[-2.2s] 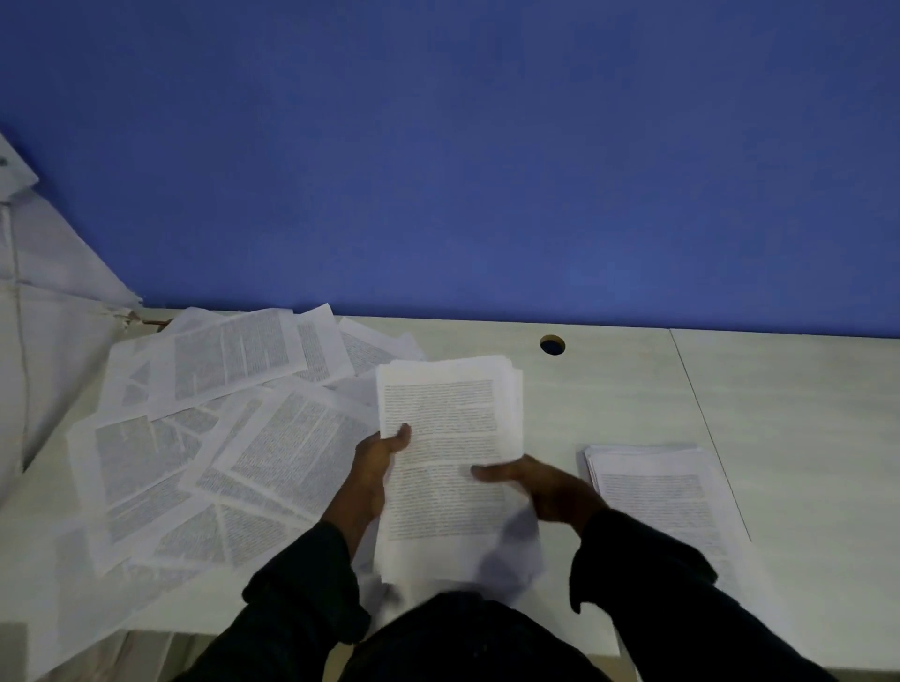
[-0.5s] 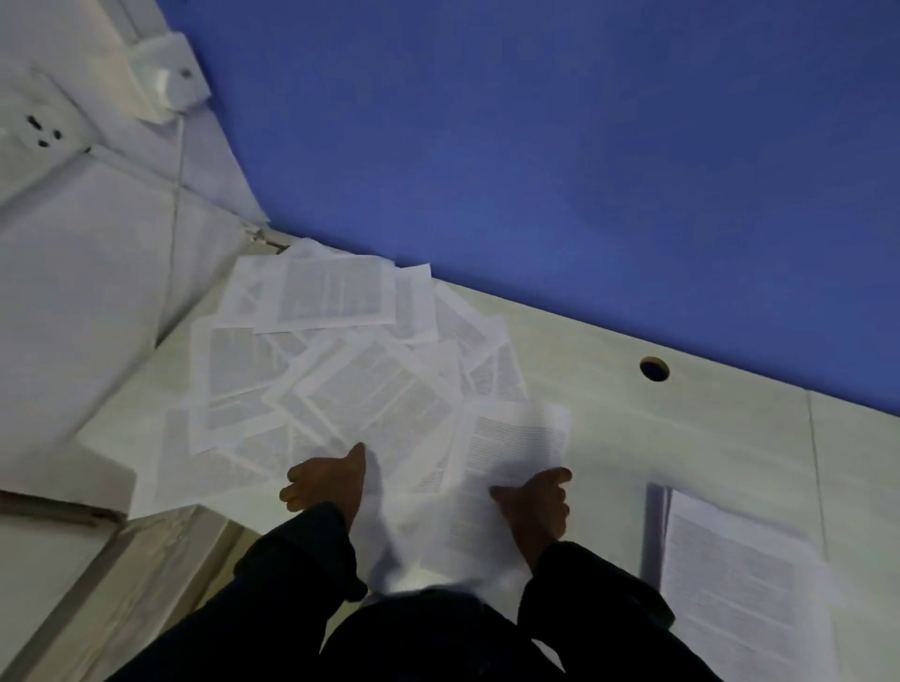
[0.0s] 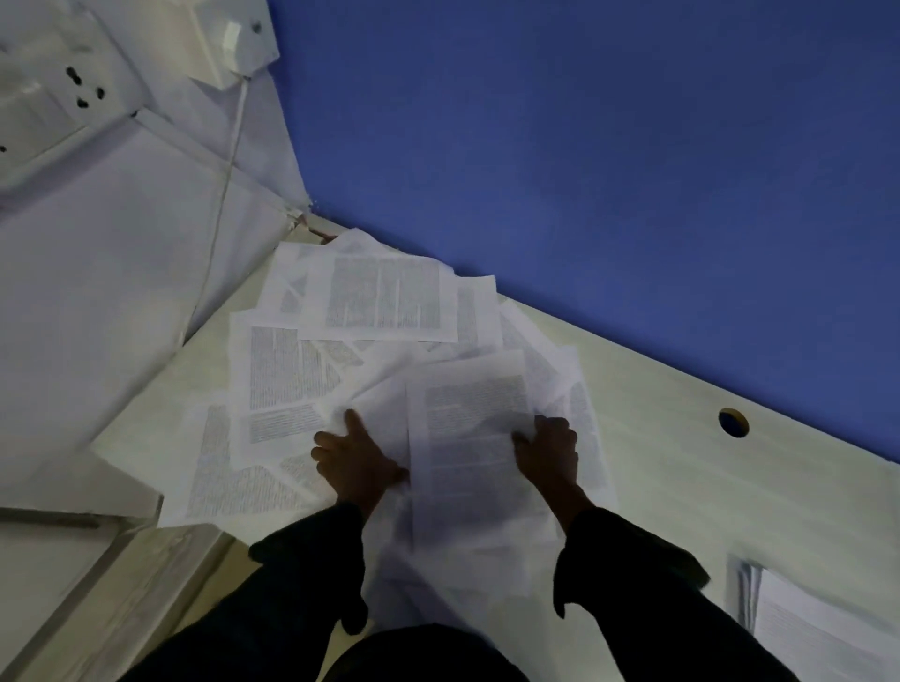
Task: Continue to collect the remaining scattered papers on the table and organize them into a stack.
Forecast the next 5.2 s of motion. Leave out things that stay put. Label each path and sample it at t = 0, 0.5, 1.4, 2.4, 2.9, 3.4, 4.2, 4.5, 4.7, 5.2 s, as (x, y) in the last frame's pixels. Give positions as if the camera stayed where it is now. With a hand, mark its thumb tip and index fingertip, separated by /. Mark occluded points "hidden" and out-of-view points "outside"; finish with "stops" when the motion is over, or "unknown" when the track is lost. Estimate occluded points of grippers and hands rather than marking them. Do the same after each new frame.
stack of printed papers: (467, 450) (416, 427) (448, 446) (522, 447) (511, 487) (473, 477) (520, 478) (524, 475) (520, 476) (502, 463)
left hand: (410, 468)/(345, 416) (362, 391)/(321, 438) (449, 468)/(390, 457) (432, 441)/(389, 456) (457, 467)/(463, 441) (439, 445)/(450, 436) (368, 417)/(368, 400) (365, 416)/(365, 400) (359, 405)/(354, 395) (418, 431)/(417, 431)
right hand: (512, 436)/(535, 424) (422, 441)/(474, 408) (454, 489)/(524, 469) (560, 507)/(560, 491) (550, 485)/(556, 456) (513, 466)/(530, 444) (569, 489)/(588, 500) (566, 486)/(582, 488) (566, 486)/(580, 487) (537, 472)/(545, 459)

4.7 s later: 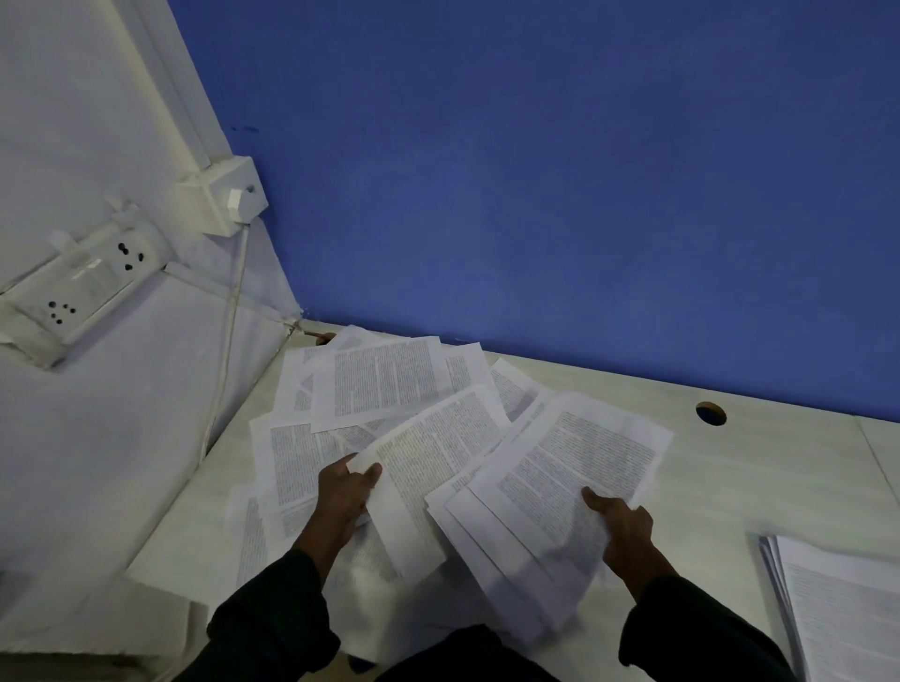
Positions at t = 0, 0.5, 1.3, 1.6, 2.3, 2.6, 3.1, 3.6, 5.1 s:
stack of printed papers: (534, 495) (515, 489) (503, 474) (511, 484) (504, 499) (472, 460) (478, 480) (481, 511) (801, 646)
left hand: (378, 463)/(372, 456) (435, 476)/(434, 479) (464, 451)/(440, 445) (487, 491)/(496, 454) (485, 478)/(484, 451) (451, 449)/(445, 446) (360, 425)/(395, 446) (429, 515)/(439, 478) (772, 606)/(767, 591)
right hand: (577, 496)/(591, 496) (549, 490)/(553, 477) (550, 485)/(540, 462) (591, 418)/(546, 429) (528, 477)/(528, 452) (543, 495)/(544, 484) (545, 530)/(548, 504) (532, 515)/(536, 489) (879, 672)/(896, 679)

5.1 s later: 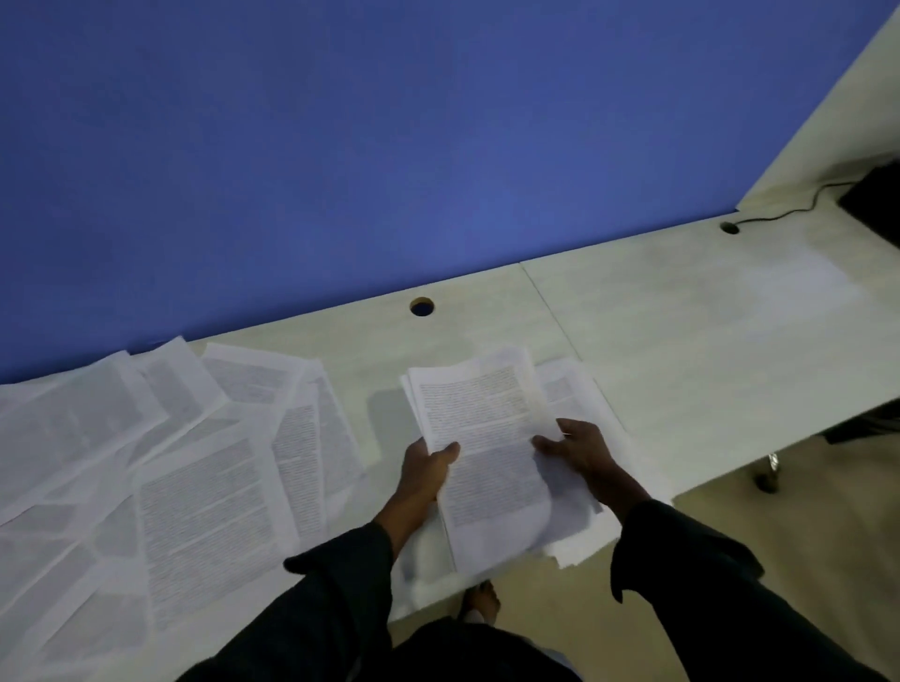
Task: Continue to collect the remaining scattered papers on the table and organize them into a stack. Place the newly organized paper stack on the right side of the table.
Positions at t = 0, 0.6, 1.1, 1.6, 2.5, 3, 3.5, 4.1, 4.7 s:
stack of printed papers: (495, 457) (550, 438) stops
stack of printed papers: (211, 520) (211, 520) (208, 530) (177, 503) (148, 504) (263, 450) (365, 448) (361, 524) (344, 487)
left hand: (460, 444)/(457, 434) (463, 467)/(456, 472) (186, 576)/(138, 602) (166, 556)/(135, 552) (133, 520)/(93, 510) (130, 439)/(107, 461) (196, 394)/(206, 433) (294, 500)/(288, 519) (248, 499)/(248, 527)
right hand: (531, 446)/(539, 445) (544, 418)/(547, 404) (287, 489)/(347, 446) (209, 490)/(280, 453) (175, 460)/(204, 443) (311, 410)/(325, 402) (411, 423)/(418, 408) (399, 499)/(409, 494) (404, 490)/(415, 471)

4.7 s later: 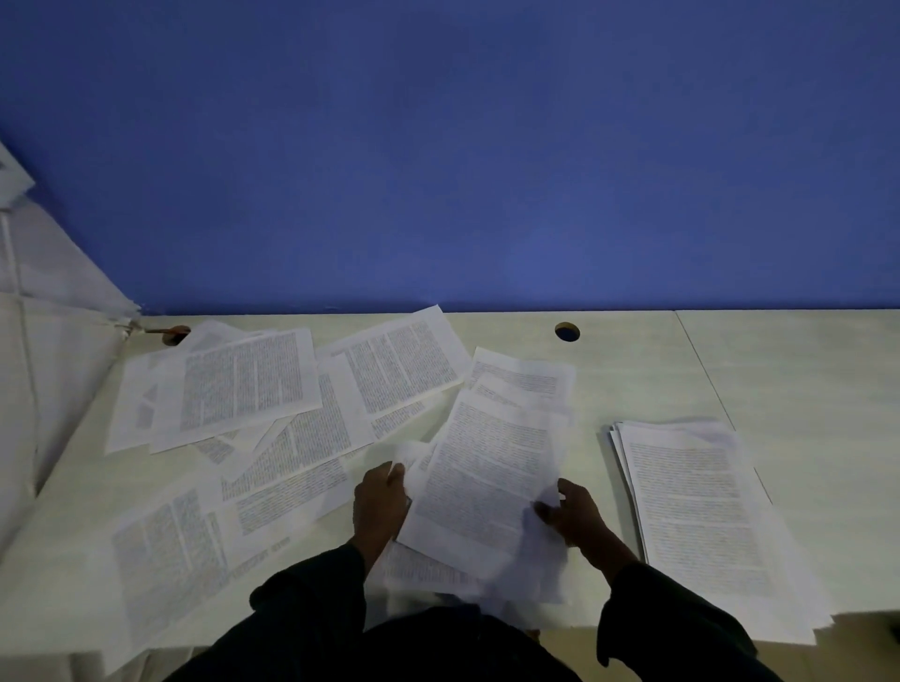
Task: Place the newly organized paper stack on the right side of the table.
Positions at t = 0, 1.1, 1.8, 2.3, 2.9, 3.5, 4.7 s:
stack of printed papers: (485, 485) (489, 478) (492, 444) (495, 449) (483, 459) (470, 467) (442, 448)
left hand: (396, 468)/(395, 493) (413, 392)/(403, 405) (456, 406)/(419, 407) (468, 431)/(420, 423) (460, 468)/(460, 440) (445, 445)/(444, 427) (411, 446)/(409, 440)
right hand: (530, 506)/(540, 491) (521, 442)/(531, 445) (506, 433)/(556, 429) (494, 441)/(555, 448) (496, 451)/(528, 467) (494, 460)/(499, 441) (495, 481)/(500, 466)

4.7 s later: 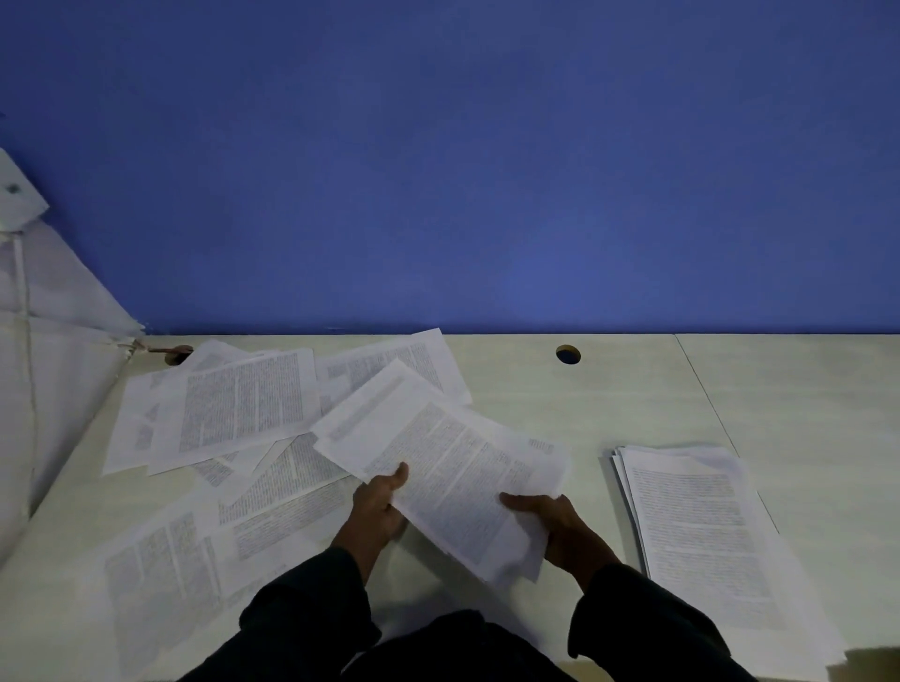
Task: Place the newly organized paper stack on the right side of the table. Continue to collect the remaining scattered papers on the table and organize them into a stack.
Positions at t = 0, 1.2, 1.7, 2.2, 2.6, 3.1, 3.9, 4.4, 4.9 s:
stack of printed papers: (443, 471) (451, 452) (468, 496) (496, 515) (671, 536) (685, 507) stops
stack of printed papers: (274, 499) (274, 499) (274, 499) (274, 499) (274, 499) (274, 499) (291, 504) (308, 507) (299, 534)
left hand: (412, 469)/(409, 463) (429, 453)/(422, 445) (446, 466)/(455, 467) (479, 506)/(473, 488) (647, 528)/(635, 517) (629, 514)/(603, 523) (247, 490)/(186, 501) (293, 465)/(229, 465) (219, 530)/(160, 530)
right hand: (497, 507)/(502, 490) (476, 486)/(480, 465) (488, 468)/(483, 460) (532, 515)/(531, 506) (738, 526)/(745, 537) (702, 491)/(712, 484) (326, 456)/(329, 416) (319, 499)/(340, 464) (313, 492)/(344, 425)

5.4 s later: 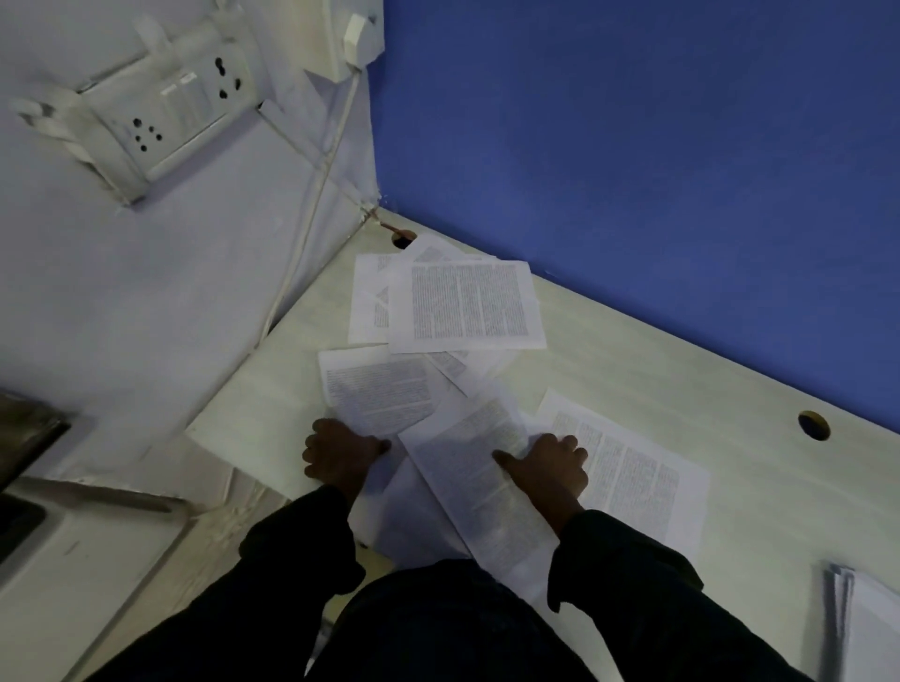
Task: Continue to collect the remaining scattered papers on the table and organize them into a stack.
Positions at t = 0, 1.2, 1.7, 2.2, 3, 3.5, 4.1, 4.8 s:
stack of printed papers: (443, 478) (435, 487) (456, 485) (442, 453) (509, 512) (508, 503) (514, 486) (488, 480)
left hand: (394, 443)/(331, 434) (398, 488)/(389, 477) (439, 504)/(425, 477) (401, 465)/(394, 461) (454, 503)/(459, 479) (476, 471)/(467, 449) (446, 438)/(435, 437) (455, 479)/(448, 460)
right hand: (493, 449)/(539, 446) (575, 530)/(620, 440) (542, 514)/(577, 492) (624, 487)/(638, 493) (569, 482)/(583, 497) (553, 462)/(551, 472) (606, 494)/(610, 506) (602, 496)/(607, 500)

